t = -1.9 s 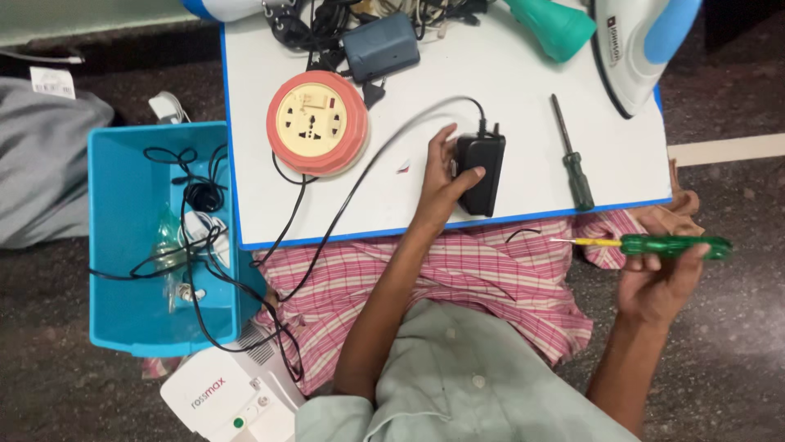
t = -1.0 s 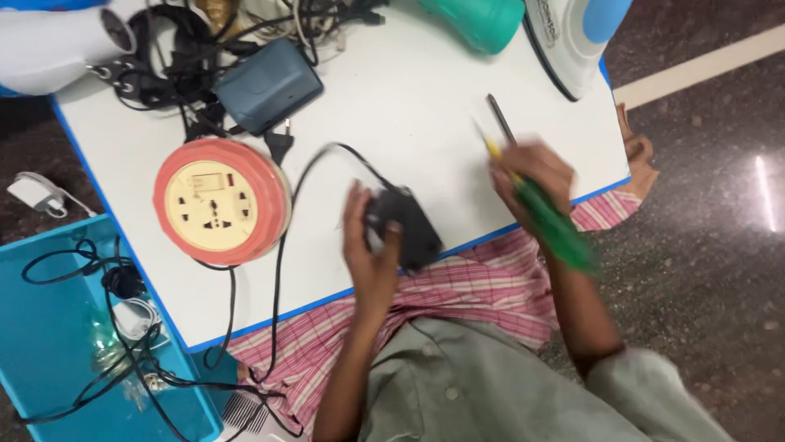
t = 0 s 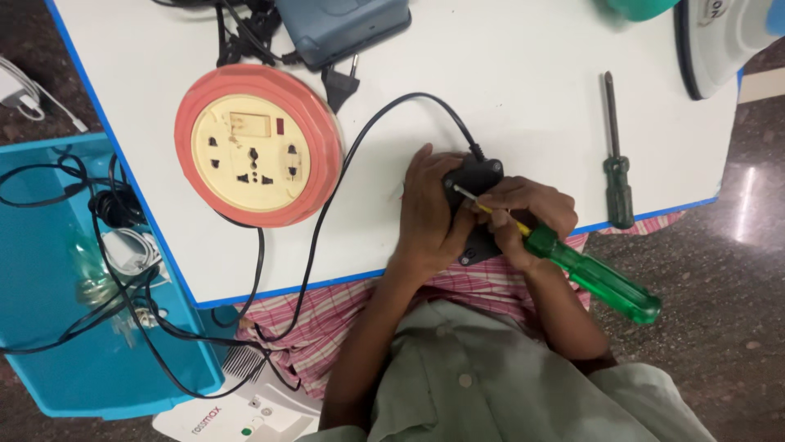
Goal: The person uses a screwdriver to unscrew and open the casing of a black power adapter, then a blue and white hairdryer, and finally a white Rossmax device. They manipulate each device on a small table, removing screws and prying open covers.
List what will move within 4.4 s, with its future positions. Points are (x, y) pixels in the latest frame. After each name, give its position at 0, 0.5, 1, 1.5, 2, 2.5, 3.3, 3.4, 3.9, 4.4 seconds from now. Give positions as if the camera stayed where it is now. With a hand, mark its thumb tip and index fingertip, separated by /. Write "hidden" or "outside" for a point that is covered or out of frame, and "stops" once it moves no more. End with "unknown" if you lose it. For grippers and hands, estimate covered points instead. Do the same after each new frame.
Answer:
green screwdriver with yellow shaft: (562, 255) (562, 244) (580, 235) (563, 253) (544, 266) (545, 258) (552, 254) (551, 244) (533, 183) (550, 201)
left hand: (472, 201)/(459, 163) (473, 201)/(457, 163) (453, 195)/(455, 180) (443, 205)/(446, 197) (403, 195)/(401, 179) (445, 214)/(434, 175) (461, 219)/(441, 170) (461, 217)/(440, 170) (463, 188)/(442, 151) (469, 180)/(449, 145)
right hand: (496, 200)/(488, 196) (501, 198)/(490, 193) (521, 202)/(502, 199) (493, 210)/(483, 207) (477, 213)/(483, 213) (479, 213)/(482, 205) (494, 203)/(491, 205) (490, 201)/(486, 204) (477, 166)/(483, 175) (486, 173)/(484, 166)

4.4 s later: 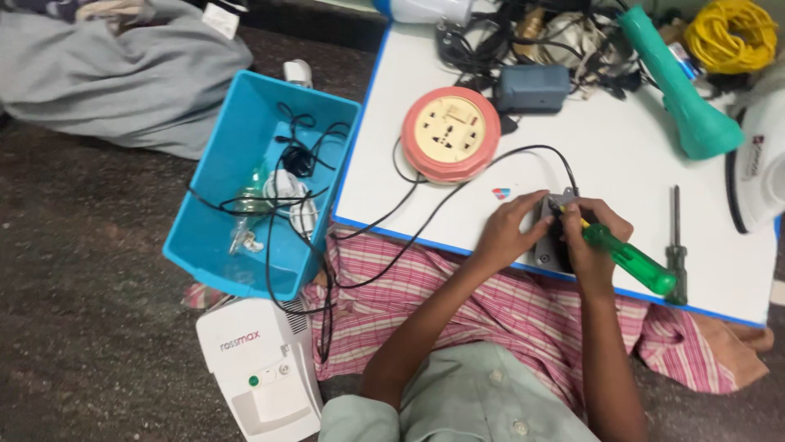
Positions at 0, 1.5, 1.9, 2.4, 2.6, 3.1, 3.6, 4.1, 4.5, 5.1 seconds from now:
black power adapter: (556, 231) (571, 236) (572, 235) (575, 240) (561, 239) (545, 234) (546, 239) (533, 239) stops
green screwdriver with yellow shaft: (613, 247) (644, 264) (635, 266) (650, 263) (632, 252) (607, 278) (611, 275) (605, 284) (622, 273) (615, 279)
left hand: (550, 222)/(545, 192) (568, 239)/(565, 191) (561, 235)/(560, 188) (563, 229)/(566, 191) (578, 249)/(591, 206) (558, 229)/(565, 195) (557, 233)/(561, 204) (546, 226)/(552, 206) stops
right hand: (571, 207)/(569, 207) (609, 215)/(595, 233) (596, 215)/(588, 231) (596, 224)/(590, 234) (616, 225)/(603, 232) (590, 231)/(585, 225) (580, 226)/(577, 221) (582, 238)/(573, 239) (586, 238)/(574, 239) (579, 226)/(570, 237)

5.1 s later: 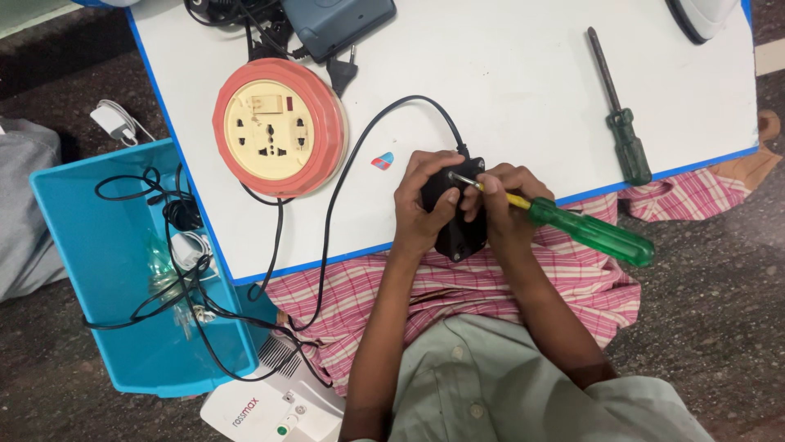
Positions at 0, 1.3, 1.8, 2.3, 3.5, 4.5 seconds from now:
black power adapter: (455, 209) (482, 197) (502, 176) (480, 181) (481, 174) (480, 182)
green screwdriver with yellow shaft: (554, 216) (560, 285) (508, 335) (535, 352) (568, 202) (510, 232)
left hand: (456, 191)/(458, 161) (464, 165)/(468, 145) (467, 143)/(457, 123) (423, 177)/(425, 154) (478, 194)/(445, 135) (502, 189)/(454, 133)
right hand: (489, 174)/(488, 189) (526, 230)/(527, 226) (508, 339)/(502, 305) (547, 368)/(545, 340) (565, 231)/(563, 193) (511, 252)/(515, 217)

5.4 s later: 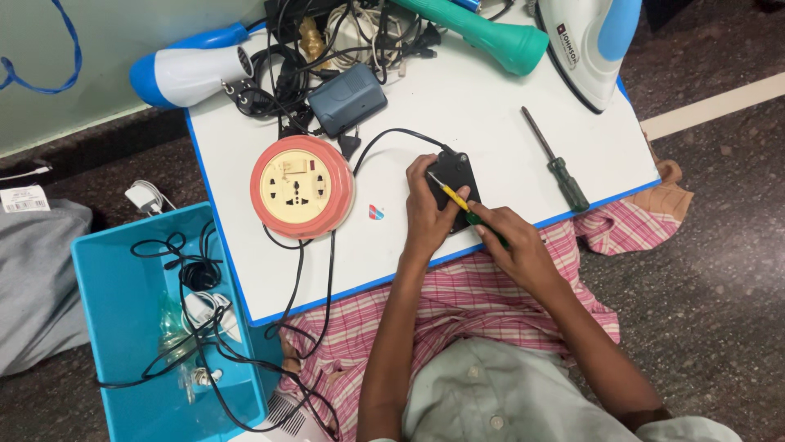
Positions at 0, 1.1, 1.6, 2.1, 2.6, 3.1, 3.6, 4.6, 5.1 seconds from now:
black power adapter: (454, 189) (454, 195) (447, 192) (448, 190) (425, 172) (443, 195) (447, 194) (443, 83) (443, 83)
green screwdriver with yellow shaft: (471, 215) (484, 179) (487, 157) (571, 234) (536, 218) (592, 214) (475, 200) (457, 217) (485, 217)
left hand: (468, 188)/(434, 157) (467, 195)/(439, 155) (464, 193)/(432, 152) (442, 177)/(426, 152) (439, 168)/(418, 145) (497, 197)/(472, 155) (440, 228)/(412, 207) (405, 224)/(381, 194) (405, 228)/(383, 191)
right hand: (479, 229)/(473, 201) (515, 204)/(479, 178) (503, 167)/(497, 144) (552, 249)/(576, 219) (525, 235)/(541, 201) (578, 234)/(599, 205) (445, 228)/(478, 180) (458, 235)/(458, 199) (486, 230)/(497, 187)

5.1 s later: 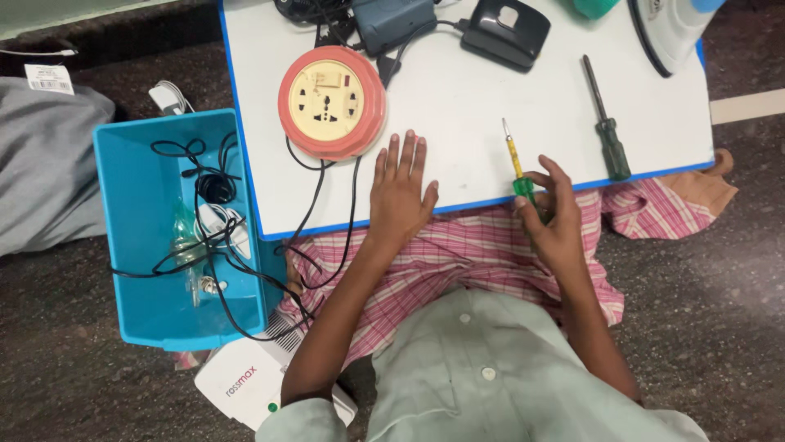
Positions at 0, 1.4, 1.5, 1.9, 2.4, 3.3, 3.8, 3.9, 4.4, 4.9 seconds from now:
green screwdriver with yellow shaft: (522, 187) (570, 227) (580, 219) (560, 206) (603, 198) (566, 176) (578, 169) (589, 162) (480, 157) (512, 167)
left hand: (434, 183)/(420, 139) (437, 192)/(422, 159) (437, 192)/(421, 160) (440, 189)/(421, 156) (317, 244)/(310, 236) (105, 364)/(88, 353) (204, 221)/(162, 215) (281, 185)/(242, 158) (330, 125)/(268, 113) (305, 110)/(265, 97)
right hand: (520, 201)/(543, 158) (571, 242)/(588, 205) (580, 234)/(599, 197) (563, 220)/(580, 183) (601, 212)/(618, 181) (566, 188)/(577, 156) (563, 198)/(585, 155) (564, 199)/(599, 149) (488, 186)/(495, 165) (516, 191)/(526, 170)

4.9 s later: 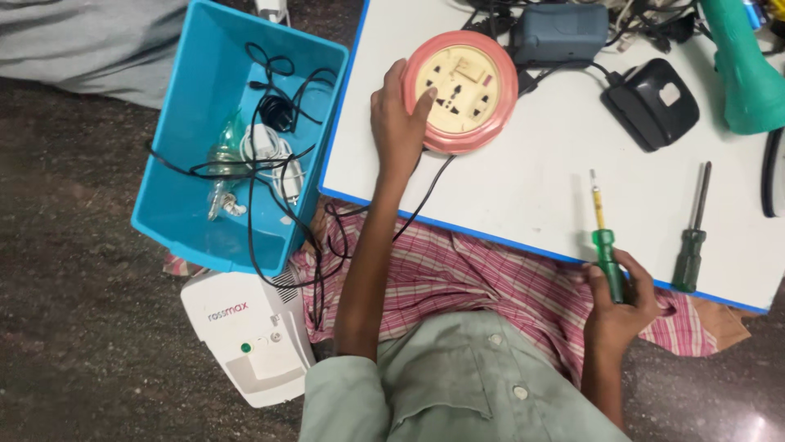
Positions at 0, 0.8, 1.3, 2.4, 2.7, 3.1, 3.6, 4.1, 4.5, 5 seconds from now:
green screwdriver with yellow shaft: (604, 242) (501, 192) (475, 208) (636, 295) (719, 307) (743, 325) (751, 352) (673, 357) (701, 337) (700, 330)
blue and white hairdryer: hidden outside outside (566, 301) (652, 282) (651, 243) (644, 238) (643, 231) (649, 236) (658, 233)
round pink and cream extension reel: (459, 92) (459, 92) (459, 92) (501, 79) (491, 65) (472, 61) stops
left hand: (435, 92)/(404, 59) outside (383, 4)/outside (533, 307)/(527, 250) (617, 298)/(584, 237) (608, 224)/(608, 181) (610, 281)/(636, 223) stops
right hand: (595, 265)/(616, 251) (497, 229)/(493, 206) (482, 250)/(473, 231) (629, 323)/(635, 304) (677, 349)/(714, 330) (718, 361)/(751, 347) (776, 377)/outside (711, 418)/(724, 398) (710, 352)/(757, 362) (691, 360)/(744, 347)

